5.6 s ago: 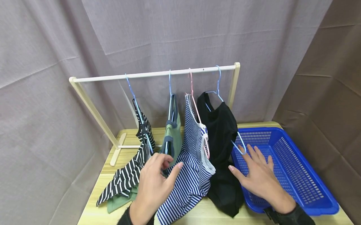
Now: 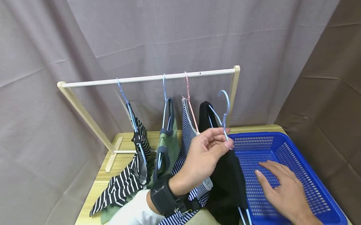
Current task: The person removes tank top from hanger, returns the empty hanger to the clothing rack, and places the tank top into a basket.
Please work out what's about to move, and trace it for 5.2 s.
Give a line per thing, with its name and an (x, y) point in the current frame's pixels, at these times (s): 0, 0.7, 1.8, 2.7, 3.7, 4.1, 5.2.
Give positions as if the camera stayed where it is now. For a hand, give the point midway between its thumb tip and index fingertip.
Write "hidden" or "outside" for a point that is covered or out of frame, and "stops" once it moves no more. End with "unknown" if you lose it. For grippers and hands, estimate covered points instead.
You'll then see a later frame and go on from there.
black tank top: (227, 178) (240, 195) (216, 181) (217, 181) (216, 188) (211, 187) (212, 185)
light blue clothes hanger: (226, 133) (234, 155) (199, 143) (199, 143) (203, 145) stops
left hand: (237, 137) (243, 155) (207, 139) (208, 139) (212, 141) (211, 141) (209, 139)
right hand: (263, 167) (262, 165) (266, 160) (261, 160) (213, 161) (212, 162) (222, 179)

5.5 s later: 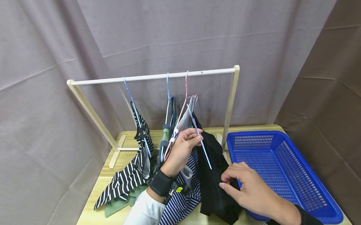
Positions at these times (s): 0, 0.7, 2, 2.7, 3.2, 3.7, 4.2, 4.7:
light blue clothes hanger: (201, 141) (200, 143) (197, 159) (196, 160) stops
left hand: (208, 135) (205, 134) (201, 155) (202, 155) (201, 156) (201, 157) stops
right hand: (226, 184) (239, 200) (244, 180) (245, 182) (239, 167) (226, 142) (216, 137) (218, 136)

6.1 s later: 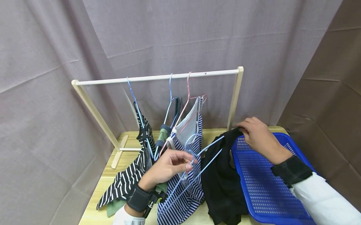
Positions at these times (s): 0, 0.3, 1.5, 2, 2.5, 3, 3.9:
light blue clothes hanger: (195, 164) (195, 164) (192, 162) (190, 163) (190, 164) (205, 168) (199, 111)
left hand: (198, 164) (197, 164) (193, 163) (196, 162) (198, 161) (211, 162) (196, 111)
right hand: (244, 127) (251, 127) (253, 145) (237, 167) (237, 168) (237, 169) (238, 171)

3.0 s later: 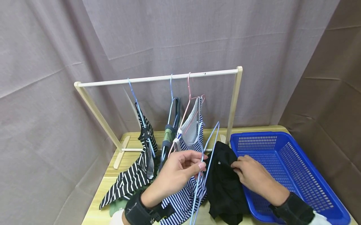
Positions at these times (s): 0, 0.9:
light blue clothes hanger: (205, 166) (198, 111)
left hand: (211, 161) (196, 110)

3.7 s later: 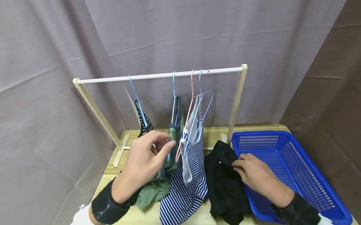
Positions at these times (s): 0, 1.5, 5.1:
left hand: (178, 140) (175, 186) (165, 187)
right hand: (238, 167) (232, 154) unknown

